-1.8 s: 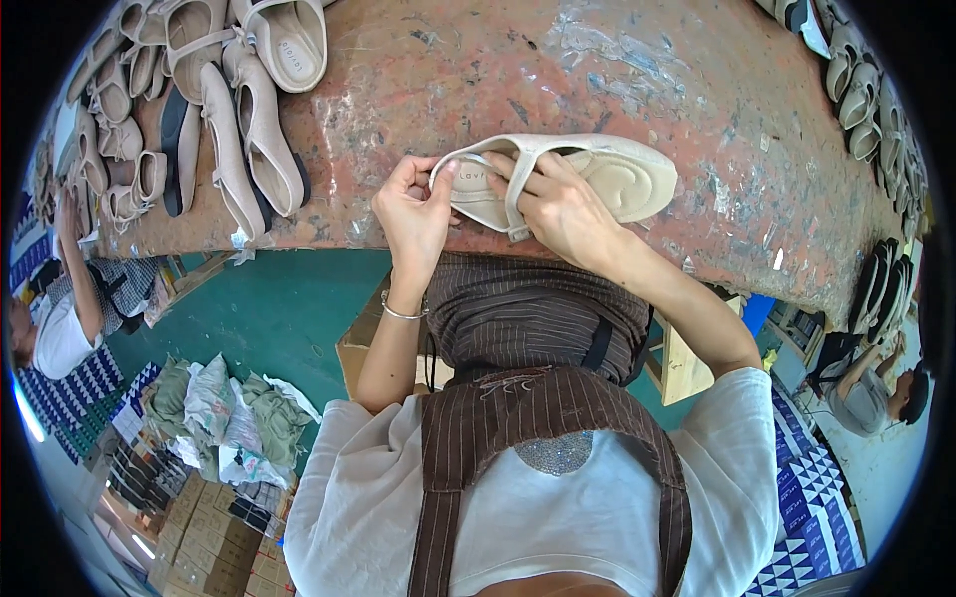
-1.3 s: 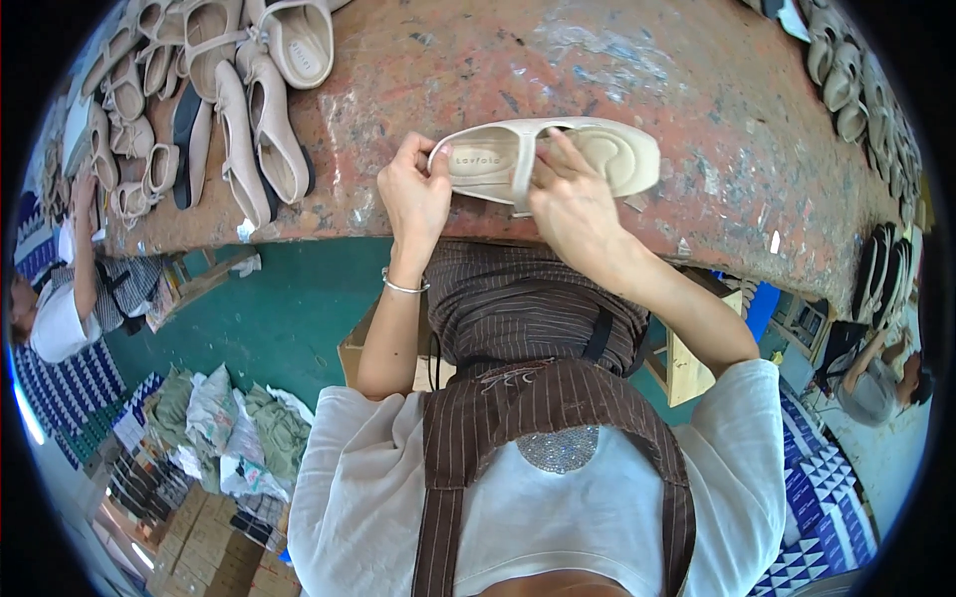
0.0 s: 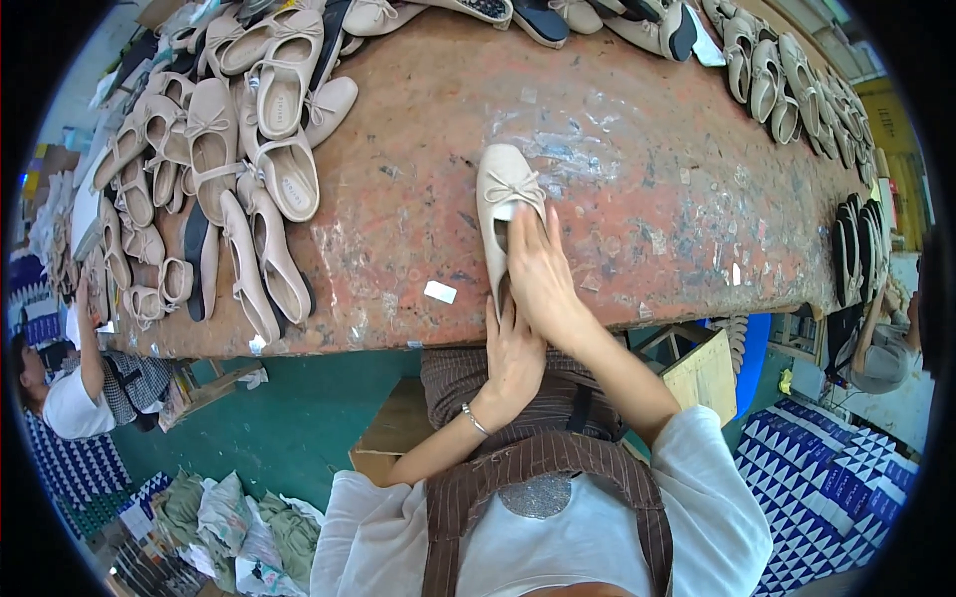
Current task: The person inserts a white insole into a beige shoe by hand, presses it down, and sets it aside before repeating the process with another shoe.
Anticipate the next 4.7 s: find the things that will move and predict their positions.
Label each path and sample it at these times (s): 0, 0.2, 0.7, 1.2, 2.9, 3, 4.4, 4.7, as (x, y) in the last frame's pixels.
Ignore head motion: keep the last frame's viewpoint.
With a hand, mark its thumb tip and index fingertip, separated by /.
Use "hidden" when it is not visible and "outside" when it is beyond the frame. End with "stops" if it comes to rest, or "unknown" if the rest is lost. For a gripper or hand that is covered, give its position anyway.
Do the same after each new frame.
beige shoe with bow: (511, 224) (516, 223) (506, 224) (159, 59) hidden hidden hidden hidden
beige shoe with bow: hidden hidden outside outside (497, 265) (495, 265) (514, 248) (514, 227)
white and beige insole: (707, 40) (707, 40) (707, 40) (695, 40) (507, 263) (505, 263) (519, 252) (521, 269)
left hand: (540, 329)/(535, 294) (539, 328)/(537, 294) (538, 305)/(522, 289) (165, 68)/(139, 65) (454, 294)/(405, 265) (452, 293)/(406, 266) (520, 324)/(504, 334) (540, 340)/(533, 297)
right hand: (522, 250)/(523, 208) (514, 237)/(515, 199) (505, 249)/(488, 236) (705, 41)/(706, 36) (496, 283)/(481, 274) (493, 285)/(479, 276) (517, 223)/(520, 181) (524, 284)/(514, 243)

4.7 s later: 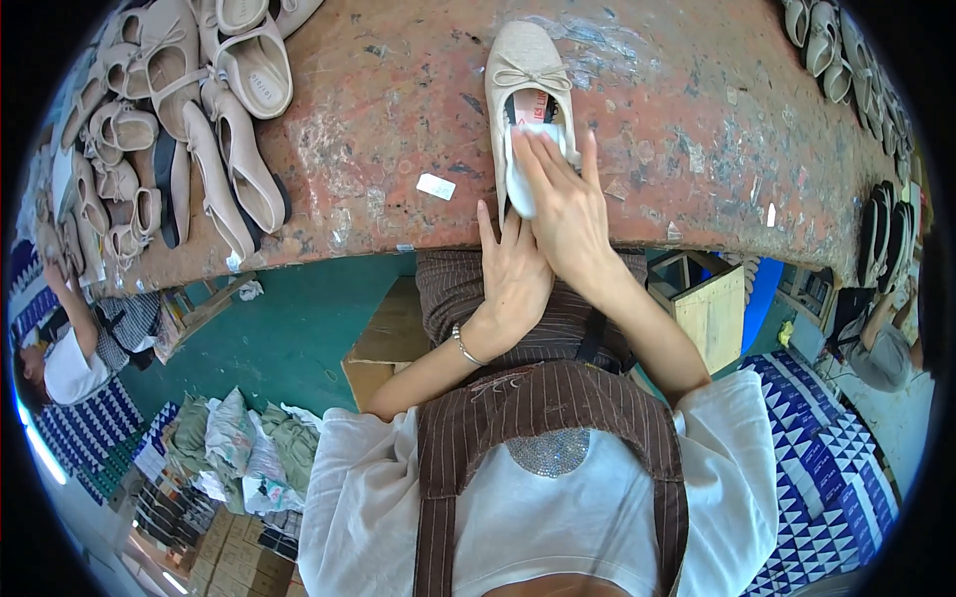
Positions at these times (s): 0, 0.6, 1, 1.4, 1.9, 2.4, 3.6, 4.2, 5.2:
beige shoe with bow: (529, 119) (530, 120) (534, 116) (533, 120) (201, 29) (173, 51) hidden hidden hidden
white and beige insole: (535, 167) (523, 140) (532, 116) hidden hidden hidden hidden hidden hidden
left hand: (551, 251)/(546, 201) (552, 244)/(547, 198) (548, 238)/(547, 200) (552, 237)/(546, 203) (234, 71)/(212, 70) outside (178, 1)/outside outside unknown
right hand: (537, 185)/(528, 136) (536, 150)/(537, 108) (535, 138)/(535, 94) (526, 120)/(532, 121) (639, 61)/(617, 39) (608, 99)/(587, 69) (596, 96)/(577, 64) (593, 102)/(576, 68) unknown

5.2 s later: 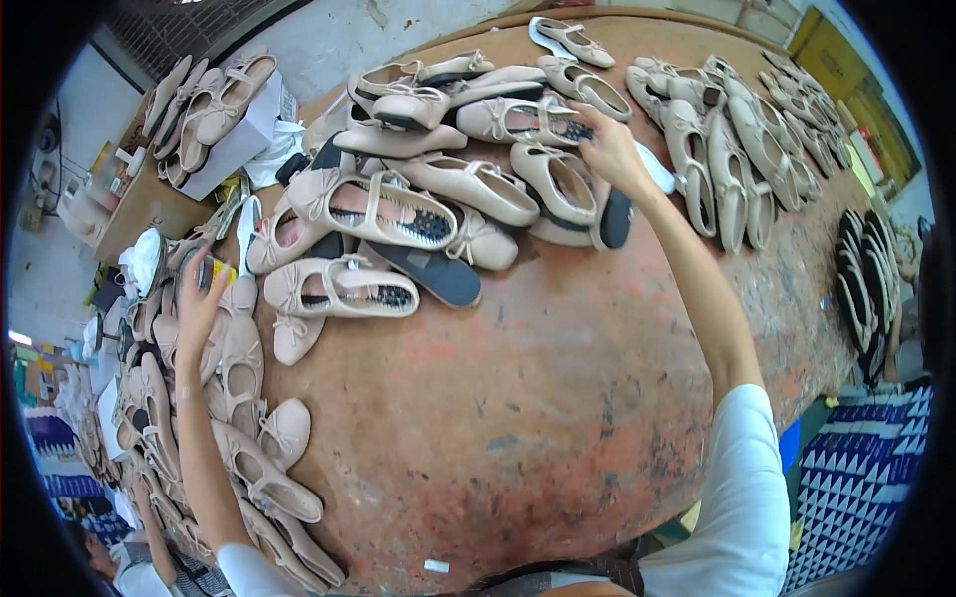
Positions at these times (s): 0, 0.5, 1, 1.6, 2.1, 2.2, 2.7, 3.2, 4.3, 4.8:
pile of beige shoes: (456, 172) (440, 208) (476, 300) (479, 347) stops
beige shoe with bow: hidden hidden (476, 102) (476, 102) (465, 106) (452, 98) outside (503, 548) stops
white and beige insole: (651, 164) (651, 164) (651, 164) (619, 142) (608, 179) (617, 175) (761, 356) (582, 552) (507, 549) (516, 548)
left hand: (199, 295)/(185, 277) (327, 106)/(336, 116) (334, 213)/(333, 199) (438, 154)/(439, 133) (481, 123)/(470, 120) (454, 91)/(450, 94) outside (455, 569)/(425, 555) (462, 556)/(442, 545) (442, 546)/(442, 545)
right hand: (588, 153)/(576, 114) (514, 93)/(503, 68) (493, 190)/(495, 189) (604, 161)/(609, 150) (609, 191)/(610, 170) (615, 198)/(616, 183) (784, 325)/(731, 301) (593, 558)/(576, 548) (506, 558)/(494, 556) (500, 567)/(474, 565)

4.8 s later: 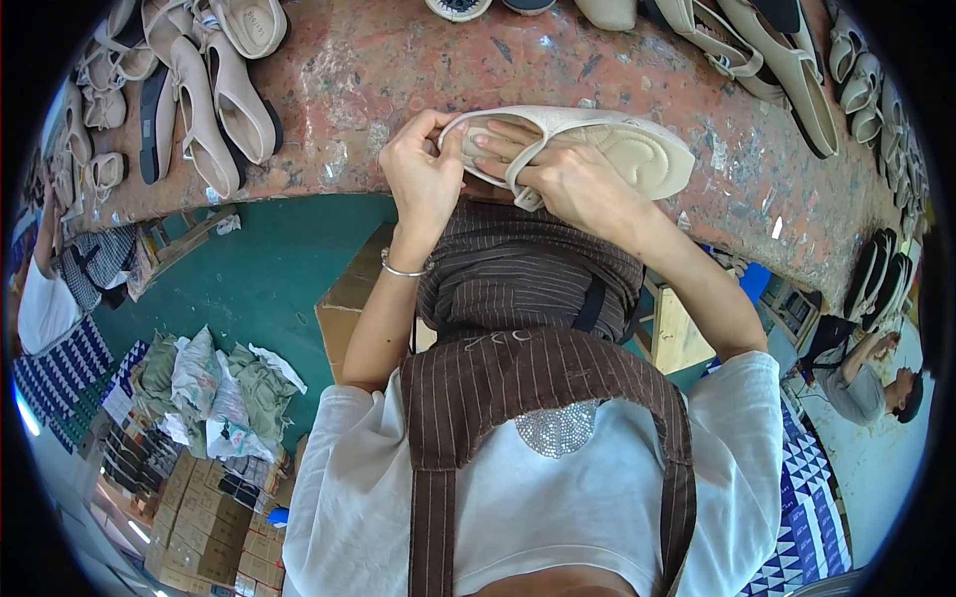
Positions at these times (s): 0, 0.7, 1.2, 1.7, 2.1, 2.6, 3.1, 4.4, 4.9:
beige shoe with bow: (556, 152) (596, 125) (616, 117) (619, 118) (620, 119) (634, 102) (631, 105) hidden hidden
white and beige insole: (575, 155) (605, 120) (600, 127) (607, 132) (621, 118) hidden hidden hidden hidden
cardboard box of insoles: hidden hidden hidden hidden hidden hidden hidden (585, 455) (567, 430)
left hand: (456, 124)/(456, 124) (588, 232)/(586, 188) (591, 224)/(607, 180) (596, 232)/(604, 188) (602, 228)/(615, 190) (611, 219)/(617, 175) (608, 222)/(620, 180) (779, 139)/(818, 121) (659, 341)/(678, 337)
right hand: (530, 183)/(494, 163) (624, 115)/(650, 89) (610, 139)/(615, 86) (616, 148)/(623, 100) (613, 165)/(634, 112) (634, 113)/(639, 95) (627, 109)/(635, 107) (598, 379)/(614, 390) (547, 374)/(548, 372)

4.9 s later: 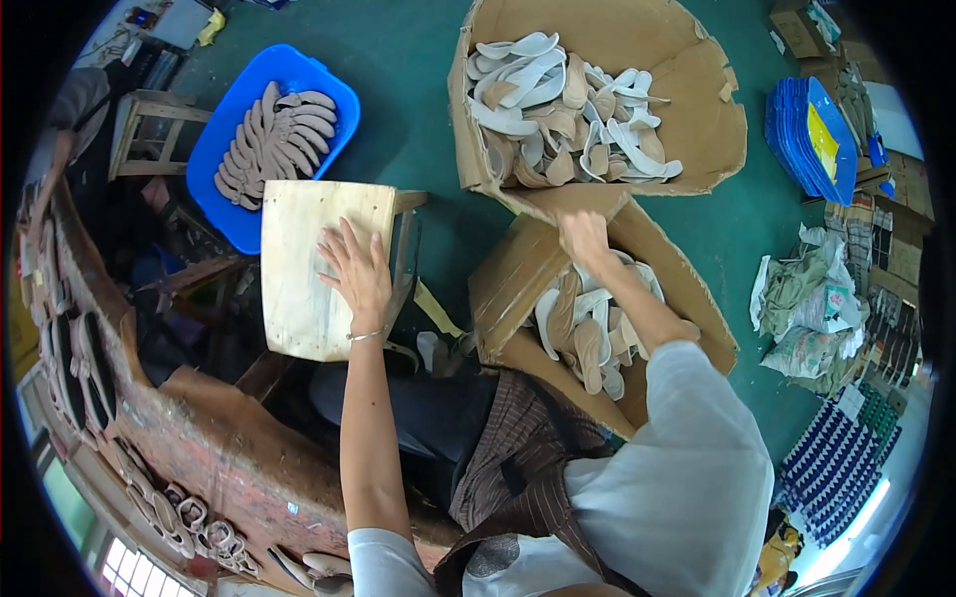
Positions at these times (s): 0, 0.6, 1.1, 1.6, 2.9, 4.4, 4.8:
cardboard box of insoles: (595, 104) (517, 128) (517, 128) (517, 128) (517, 128) hidden hidden
bunch of white insoles: (518, 78) (518, 78) (467, 121) (489, 128) (530, 18) (269, 550) (267, 551)
left hand: (380, 238)/(342, 220) (387, 240)/(347, 223) (398, 244)/(354, 231) (398, 244)/(356, 233) (404, 537)/(374, 549) (490, 587)/outside (479, 594)/outside
right hand: (567, 227)/(564, 223) (487, 206)/(498, 187) (475, 129)/(435, 102) (489, 145)/(461, 113) (556, 51)/outside (254, 561)/(234, 550) (254, 570)/(260, 576)

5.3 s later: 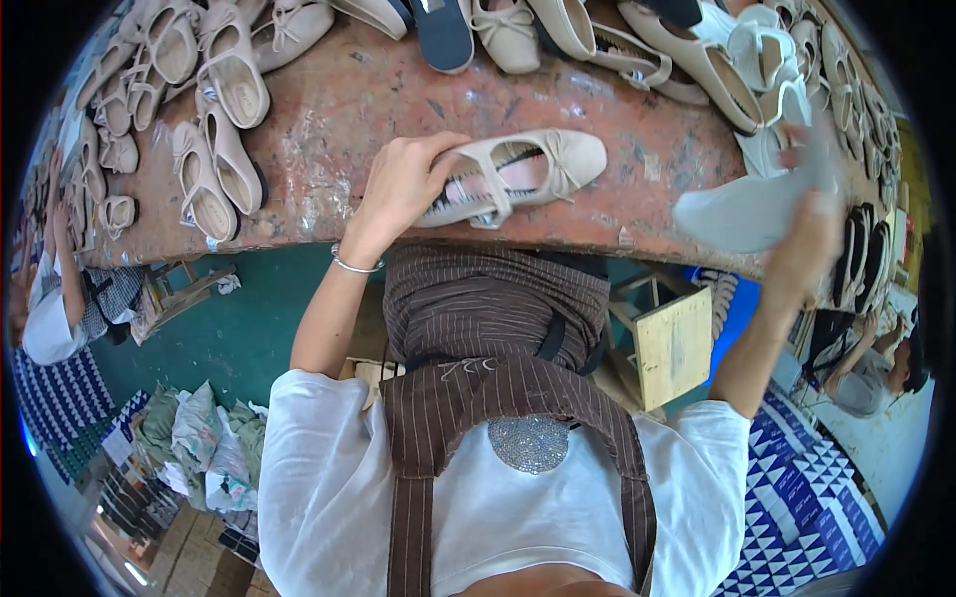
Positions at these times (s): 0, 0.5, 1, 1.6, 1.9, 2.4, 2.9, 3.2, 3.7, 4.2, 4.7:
beige shoe with bow: (511, 175) (496, 176) (484, 169) (495, 182) (493, 177) (528, 165) (531, 148) (531, 147) (524, 137) (125, 111) hidden
white and beige insole: (762, 201) (570, 186) (510, 177) (514, 187) (512, 177) (533, 169) (523, 164) (526, 158) hidden hidden hidden
white and beige insole: hidden hidden hidden hidden hidden hidden hidden hidden (775, 181) (771, 172) (770, 237)
beige shoe with bow: (699, 63) (699, 63) (699, 63) (699, 63) (699, 63) (699, 63) (699, 63) (699, 63) (699, 63) (699, 63) (691, 82)
left hand: (445, 157)/(450, 139) (439, 191)/(397, 157) (431, 185)/(410, 166) (414, 169)/(412, 168) (409, 160)/(407, 167) (521, 265)/(516, 234) (519, 248)/(526, 211) (520, 251)/(523, 212) (518, 241)/(521, 210) (148, 104)/(123, 101) (673, 91)/(666, 66)
right hand: (802, 172)/(806, 120) (546, 204)/(527, 186) (466, 192)/(448, 186) (461, 213)/(431, 192) (500, 211)/(480, 195) (541, 158)/(562, 116) (534, 181)/(534, 134) (527, 181)/(537, 141) (515, 142)/(521, 142) (765, 164)/(753, 168) (778, 226)/(785, 218)

